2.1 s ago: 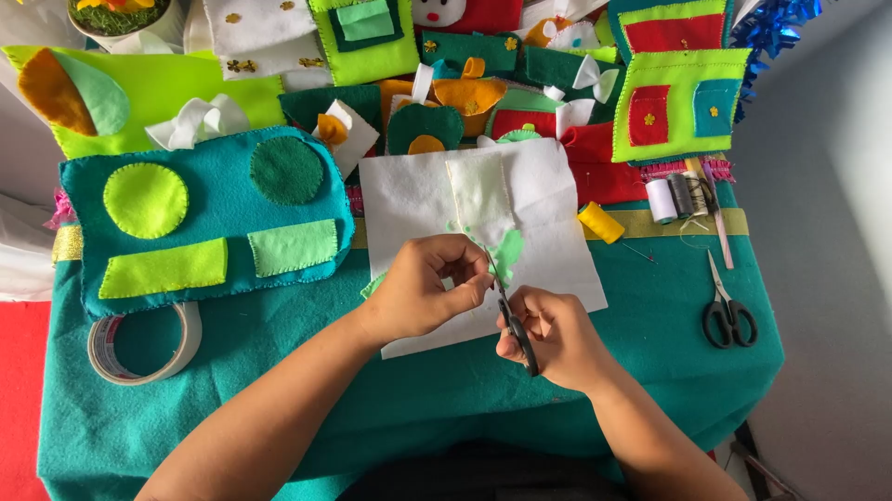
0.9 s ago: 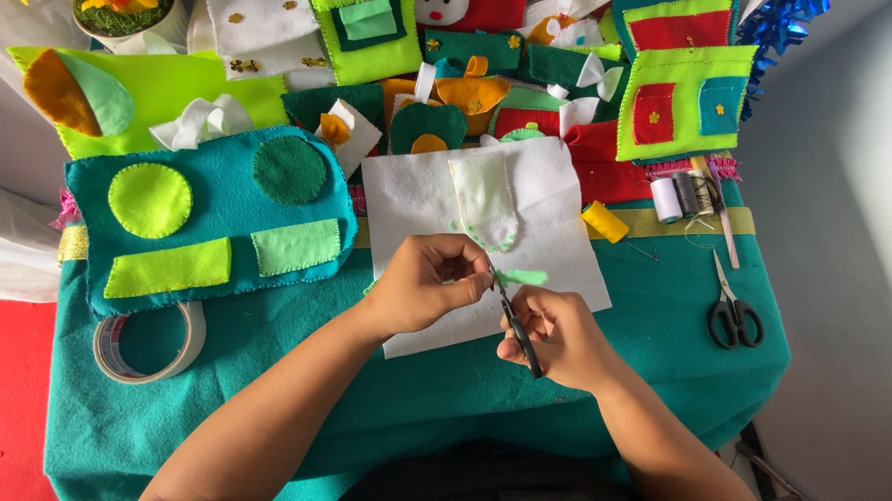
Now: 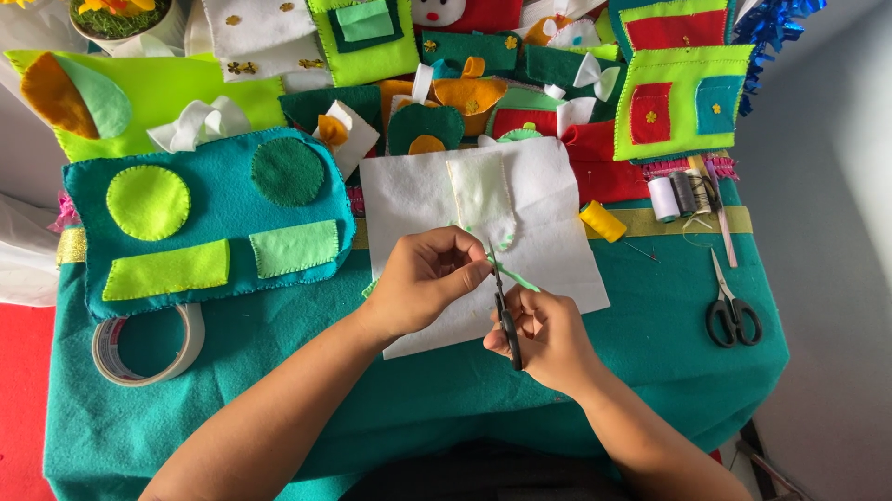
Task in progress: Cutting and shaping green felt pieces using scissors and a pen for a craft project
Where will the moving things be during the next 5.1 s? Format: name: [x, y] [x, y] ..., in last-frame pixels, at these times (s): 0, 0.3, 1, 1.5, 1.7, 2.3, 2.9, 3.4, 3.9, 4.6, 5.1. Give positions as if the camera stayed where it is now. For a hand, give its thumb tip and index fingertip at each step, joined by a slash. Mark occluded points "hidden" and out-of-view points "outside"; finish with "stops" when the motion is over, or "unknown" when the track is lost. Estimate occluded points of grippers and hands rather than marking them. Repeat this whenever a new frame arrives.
left hand: [489, 270]/[488, 268] [489, 275]/[487, 271] [482, 268]/[486, 270] [490, 268]/[490, 274] [486, 268]/[488, 275] [487, 264]/[486, 284] [488, 269]/[482, 288] [487, 271]/[481, 294] [479, 276]/[472, 298] [478, 280]/[480, 285] [479, 272]/[481, 277]
right hand: [476, 335]/[494, 323] [474, 345]/[494, 329] [481, 336]/[504, 331] [477, 332]/[499, 331] [478, 335]/[502, 331] [476, 333]/[497, 330] [479, 344]/[498, 335] [478, 343]/[498, 330] [474, 353]/[495, 338] stops

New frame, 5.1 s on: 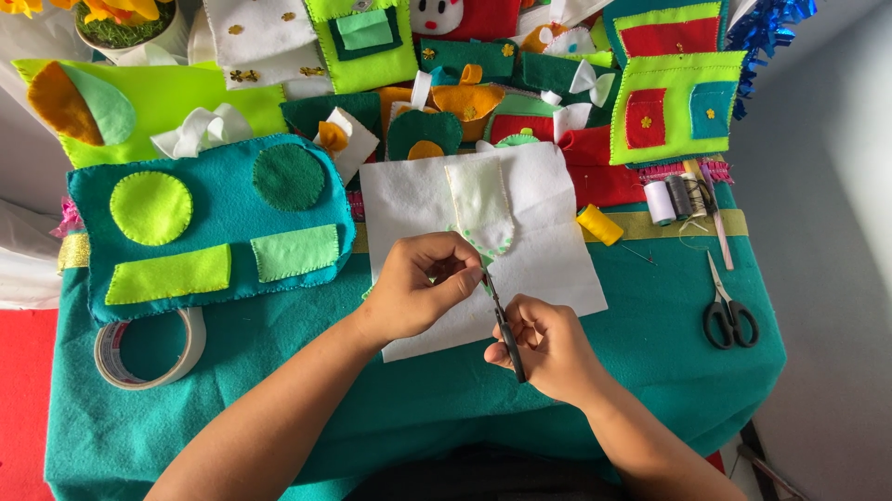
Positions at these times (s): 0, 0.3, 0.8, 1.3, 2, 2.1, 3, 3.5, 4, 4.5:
black-handled scissors: [503, 324] [503, 324] [512, 303] [514, 316] [480, 341] [475, 346] [469, 356] stops
tiny mint-green felt cutout: [484, 263] [479, 267] [472, 249] [465, 245] [464, 238] [464, 237] [504, 232] stops
left hand: [477, 273]/[480, 278] [477, 273]/[478, 279] [472, 245]/[473, 258] [467, 246]/[470, 256] [472, 242]/[472, 250] [472, 242]/[472, 250] [488, 269]/[488, 268] [496, 328]/[483, 319] [499, 339]/[484, 327] [498, 338]/[483, 326]
right hand: [476, 351]/[496, 340] [476, 355]/[496, 344] [500, 336]/[525, 316] [506, 336]/[515, 299] [505, 386]/[496, 363] [503, 395]/[495, 365] [518, 228]/[513, 231] [522, 223]/[518, 225] [518, 229]/[516, 232] [516, 229]/[519, 229]

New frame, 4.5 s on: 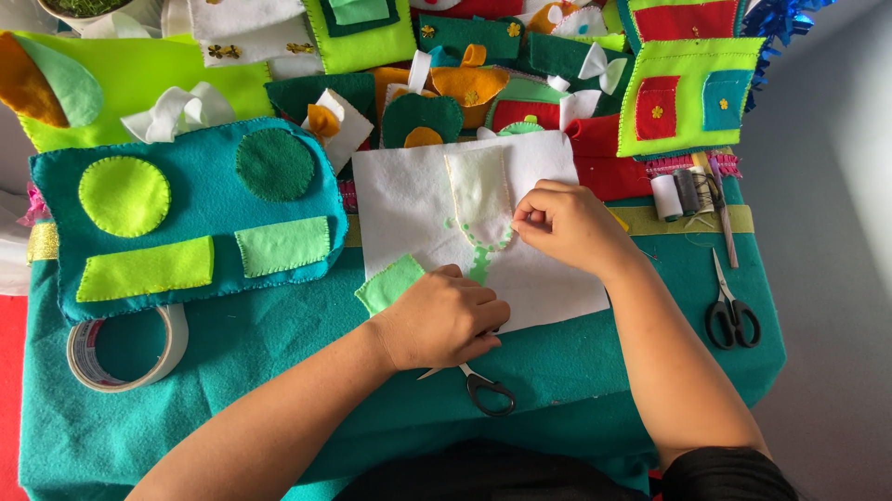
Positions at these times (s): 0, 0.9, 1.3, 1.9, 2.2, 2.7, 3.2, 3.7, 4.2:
black-handled scissors: [475, 376] [452, 390] [450, 377] [450, 377] [450, 377] [456, 365] [505, 371] [560, 332] [528, 333]
jagged mint-green felt scrap: [479, 266] [479, 266] [479, 266] [484, 275] [427, 226] [439, 208] [444, 213] [477, 250] [494, 267]
left hand: [500, 339]/[485, 326] [497, 354]/[469, 341] [508, 321]/[475, 317] [465, 292]/[472, 268] [424, 241]/[415, 219] [438, 214]/[414, 202] [444, 222]/[450, 207] [485, 264]/[486, 225] [492, 286]/[510, 245]
right hand: [521, 223]/[524, 224] [522, 227]/[519, 226] [521, 223]/[516, 222] [610, 170]/[606, 174] [536, 307]/[537, 289] [464, 409]/[486, 338] [529, 382]/[522, 356] [547, 383]/[547, 328] [510, 373]/[516, 337]

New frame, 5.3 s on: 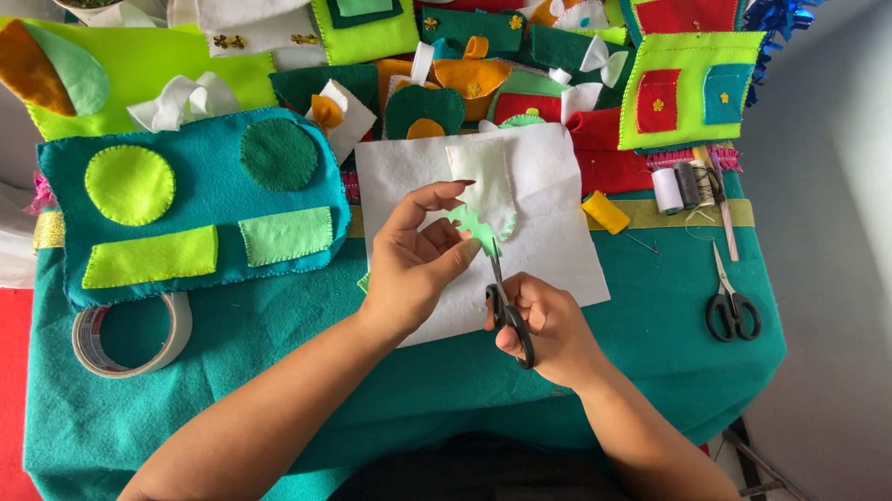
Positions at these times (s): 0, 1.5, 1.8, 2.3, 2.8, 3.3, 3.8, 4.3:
jagged mint-green felt scrap: [475, 228] [489, 242] [480, 243] [486, 250] [484, 242] [489, 236] [491, 233] [493, 240]
left hand: [472, 242]/[459, 186] [494, 250]/[481, 266] [482, 242]/[479, 286] [495, 245]/[484, 284] [478, 250]/[468, 277] [482, 239]/[476, 260] [493, 254]/[484, 275] [488, 259]/[481, 278]

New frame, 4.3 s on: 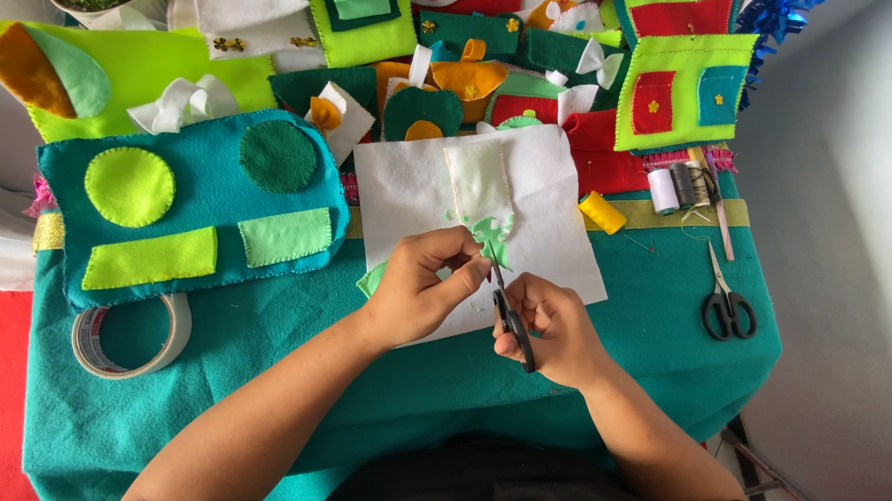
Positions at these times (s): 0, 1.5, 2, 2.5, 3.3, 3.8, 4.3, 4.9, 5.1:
jagged mint-green felt scrap: [492, 241] [505, 247] [505, 244] [509, 252] [509, 254] [509, 257] [511, 254] [508, 277] [502, 271]
left hand: [487, 259]/[480, 278] [481, 269]/[479, 283] [482, 262]/[486, 271] [486, 258]/[487, 267] [480, 259]/[482, 265] [478, 254]/[481, 259] [485, 255]/[485, 262] [484, 269]/[485, 273] [478, 260]/[481, 262]

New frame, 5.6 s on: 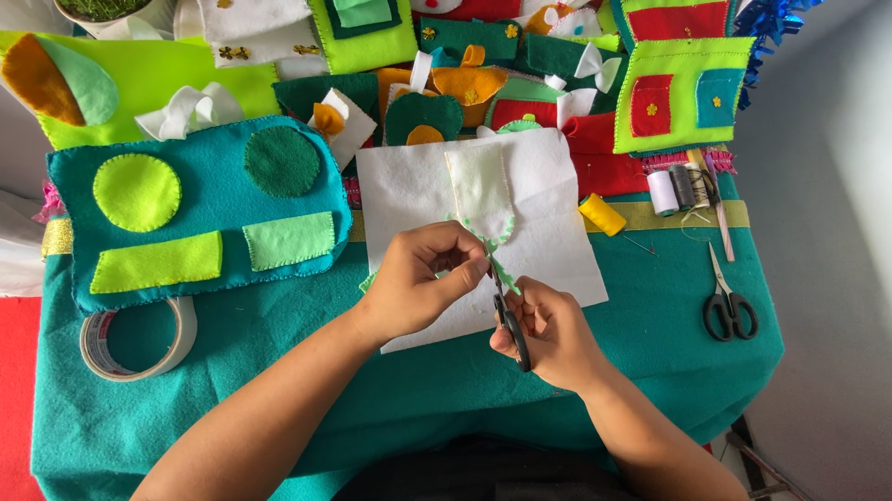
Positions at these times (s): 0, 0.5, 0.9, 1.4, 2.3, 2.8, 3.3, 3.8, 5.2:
black-handled scissors: [507, 312] [508, 315] [508, 311] [507, 313] [504, 314] [505, 313] [504, 318] [506, 318] [492, 338]
tiny mint-green felt cutout: hidden hidden hidden hidden [491, 250] [494, 247] [489, 257] [485, 259] [505, 269]
left hand: [481, 263]/[484, 267] [478, 259]/[479, 263] [482, 267]/[486, 267] [488, 268]/[488, 269] [484, 258]/[485, 267] [488, 267]/[488, 269] [485, 265]/[483, 267] [484, 271]/[480, 276] [502, 269]/[502, 274]
right hand: [478, 340]/[501, 327] [481, 339]/[505, 329] [480, 333]/[504, 327] [479, 332]/[501, 326] [481, 340]/[503, 331] [479, 339]/[502, 329] [484, 348]/[505, 330] [485, 349]/[509, 333] [512, 274]/[510, 267]

